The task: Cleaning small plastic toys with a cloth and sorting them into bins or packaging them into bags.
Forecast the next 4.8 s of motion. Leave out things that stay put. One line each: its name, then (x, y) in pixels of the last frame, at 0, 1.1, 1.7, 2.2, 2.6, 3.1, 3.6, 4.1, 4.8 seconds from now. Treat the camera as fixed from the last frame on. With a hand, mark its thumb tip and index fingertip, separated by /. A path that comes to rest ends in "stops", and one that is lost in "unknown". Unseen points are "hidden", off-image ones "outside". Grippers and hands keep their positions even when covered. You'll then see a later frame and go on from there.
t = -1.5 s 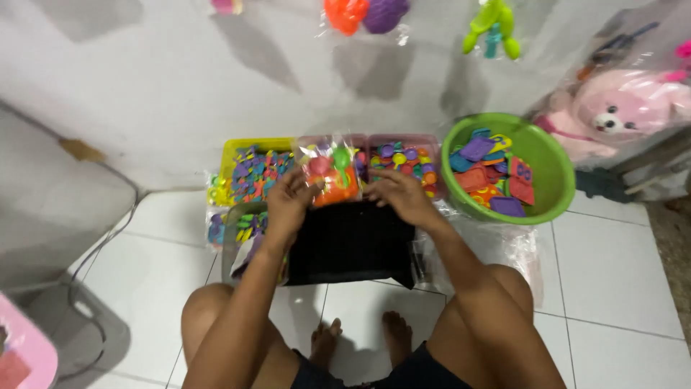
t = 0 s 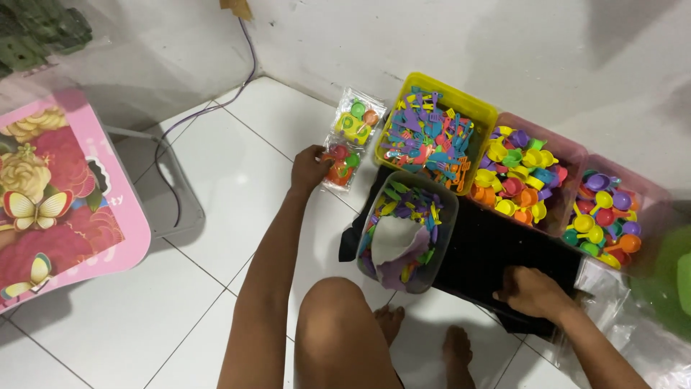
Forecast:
clear bag of colorful toys: (341, 165) (347, 159) (355, 156) (375, 159) (457, 211) stops
purple cleaning cloth: (399, 251) (399, 251) (399, 251) (399, 251) (469, 249) (632, 286) (588, 282) (490, 228) (485, 224)
left hand: (330, 164)/(323, 151) (360, 171)/(357, 150) (353, 172)/(355, 150) (359, 142)/(360, 147) (481, 256)/(457, 237) (629, 262)/(629, 255) (642, 239)/(656, 251) (562, 216)/(574, 225) (534, 211)/(543, 215)
right hand: (500, 298)/(510, 295) (503, 296)/(508, 291) (507, 290)/(511, 286) (532, 289)/(539, 282) (574, 311)/(574, 299) (633, 310)/(639, 288) (670, 286)/(671, 271) outside outside

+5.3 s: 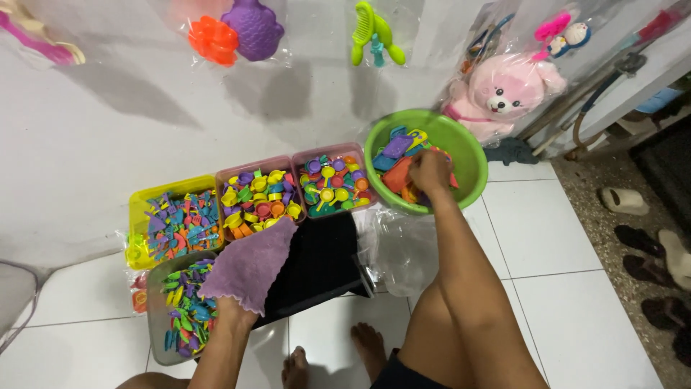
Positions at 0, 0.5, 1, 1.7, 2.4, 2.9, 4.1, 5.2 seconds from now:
purple cleaning cloth: (252, 268) (269, 261) (267, 273) (259, 269) (259, 266) (271, 244) (262, 241) (281, 239)
orange toy stove: (398, 174) (298, 229) (244, 261) (237, 271) (231, 264) (234, 270) (225, 276) (224, 273)
left hand: (316, 219)/(326, 214) (286, 245)/(291, 236) (257, 252)/(266, 250) (210, 254)/(260, 240) (257, 248)/(253, 254) (275, 253)/(258, 246) (281, 269)/(222, 231) (213, 249)/(248, 233)
right hand: (414, 166)/(413, 163) (339, 207)/(337, 187) (260, 278)/(259, 255) (256, 277)/(256, 256) (275, 236)/(280, 263) (272, 234)/(279, 250) (265, 256)/(253, 263) (292, 226)/(284, 239)

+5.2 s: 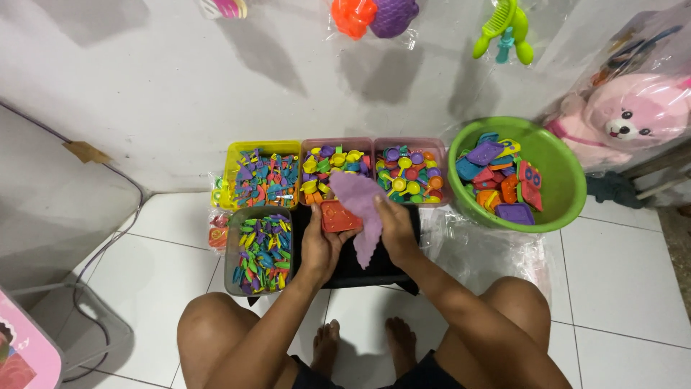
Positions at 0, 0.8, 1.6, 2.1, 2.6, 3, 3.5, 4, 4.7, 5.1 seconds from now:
purple cleaning cloth: (362, 210) (363, 215) (361, 215) (347, 222) (351, 218) (354, 217) (357, 201) (354, 209) (373, 212) (353, 206)
orange toy stove: (340, 217) (326, 210) (334, 219) (333, 224) (333, 229) (334, 223) (342, 219) (337, 220) (339, 213) (332, 213)
left hand: (312, 199)/(339, 195) (298, 198)/(323, 195) (314, 202)/(338, 198) (316, 199)/(337, 191) (323, 206)/(343, 205) (322, 203)/(343, 197) (321, 203)/(344, 198) (321, 204)/(345, 202) (315, 203)/(339, 201) (309, 200)/(333, 202)
right hand: (379, 199)/(369, 209) (388, 203)/(378, 217) (376, 203)/(368, 217) (350, 223)/(356, 248) (345, 225)/(362, 250) (360, 217)/(365, 240) (354, 212)/(362, 229) (346, 222)/(351, 231) (391, 187)/(402, 210) (346, 221)/(361, 238)

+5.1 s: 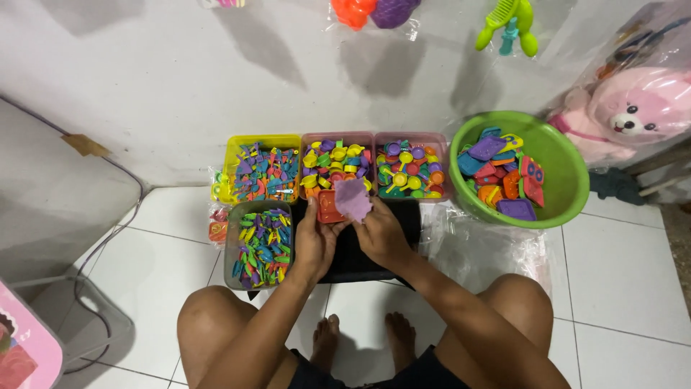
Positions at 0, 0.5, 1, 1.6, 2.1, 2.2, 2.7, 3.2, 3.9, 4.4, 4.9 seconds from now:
purple cleaning cloth: (353, 200) (345, 204) (351, 204) (347, 207) (367, 209) (371, 204) (363, 207) (356, 201) (367, 209) (365, 195) (367, 198)
orange toy stove: (333, 206) (326, 205) (334, 218) (325, 211) (330, 205) (330, 204) (332, 205) (335, 207) (348, 214) stops
left hand: (309, 193)/(333, 195) (311, 195)/(337, 198) (319, 198)/(345, 203) (306, 199)/(332, 197) (303, 197)/(327, 193) (302, 196)/(327, 191) (310, 198)/(333, 195) (321, 196)/(337, 193) (338, 209)/(343, 193) stops
right hand: (347, 215)/(362, 232) (336, 218)/(353, 238) (351, 212)/(367, 239) (343, 219)/(358, 236) (388, 193)/(385, 209) (383, 197)/(382, 216) (374, 191)/(376, 209) (347, 214)/(359, 230) (376, 196)/(378, 217) (368, 200)/(377, 224) (371, 196)/(382, 221)

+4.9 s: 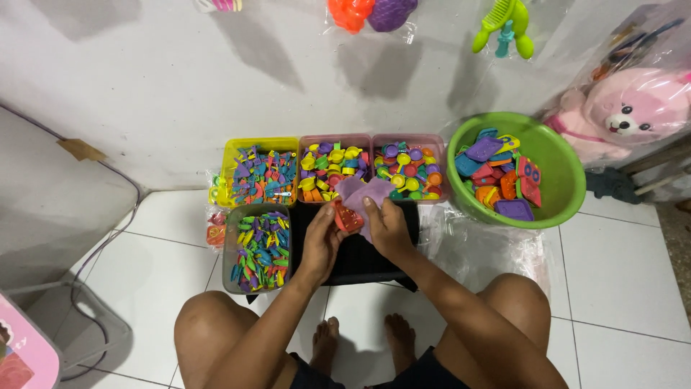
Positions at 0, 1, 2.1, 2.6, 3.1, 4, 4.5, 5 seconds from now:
purple cleaning cloth: (364, 200) (341, 200) (343, 201) (337, 214) (348, 206) (327, 205) (344, 202) (344, 205)
orange toy stove: (348, 217) (342, 230) (327, 213) (331, 215) (335, 217) (323, 227) (321, 217) (326, 224)
left hand: (332, 209)/(344, 198) (370, 234)/(323, 186) (305, 199)/(330, 184) (318, 205)/(341, 198) (306, 203)/(339, 206) (303, 211)/(321, 202) (302, 200)/(319, 195) (307, 208)/(322, 206)
right hand: (368, 198)/(379, 223) (346, 220)/(339, 222) (343, 223)/(342, 227) (340, 229)/(336, 221) (353, 217)/(342, 217) (338, 230)/(328, 217) (344, 217)/(347, 225) (340, 221)/(352, 231)

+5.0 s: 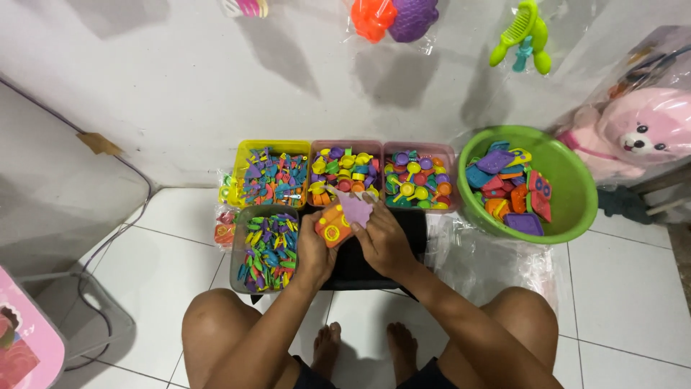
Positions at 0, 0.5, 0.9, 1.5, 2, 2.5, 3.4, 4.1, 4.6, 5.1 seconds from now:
purple cleaning cloth: (353, 207) (325, 224) (334, 214) (360, 202) (361, 221) (337, 219) (439, 199) (497, 183) stops
orange toy stove: (334, 226) (306, 228) (324, 227) (334, 218) (339, 218) (347, 230) (359, 247) hidden hidden (356, 250)
left hand: (316, 210)/(330, 208) (293, 203)/(309, 197) (311, 207)/(322, 204) (314, 204)/(330, 203) (328, 213)/(331, 191) (310, 194)/(339, 204) (362, 239)/(358, 225) (408, 201)/(407, 200) (398, 189)/(394, 186) (400, 185)/(404, 180)
right hand: (349, 223)/(360, 234) (327, 249)/(332, 247) (336, 234)/(337, 230) (363, 213)/(360, 209) (362, 212)/(353, 210) (338, 239)/(328, 232) (487, 171)/(468, 169) (541, 168)/(523, 163) (531, 166)/(516, 162) (525, 162)/(511, 158)

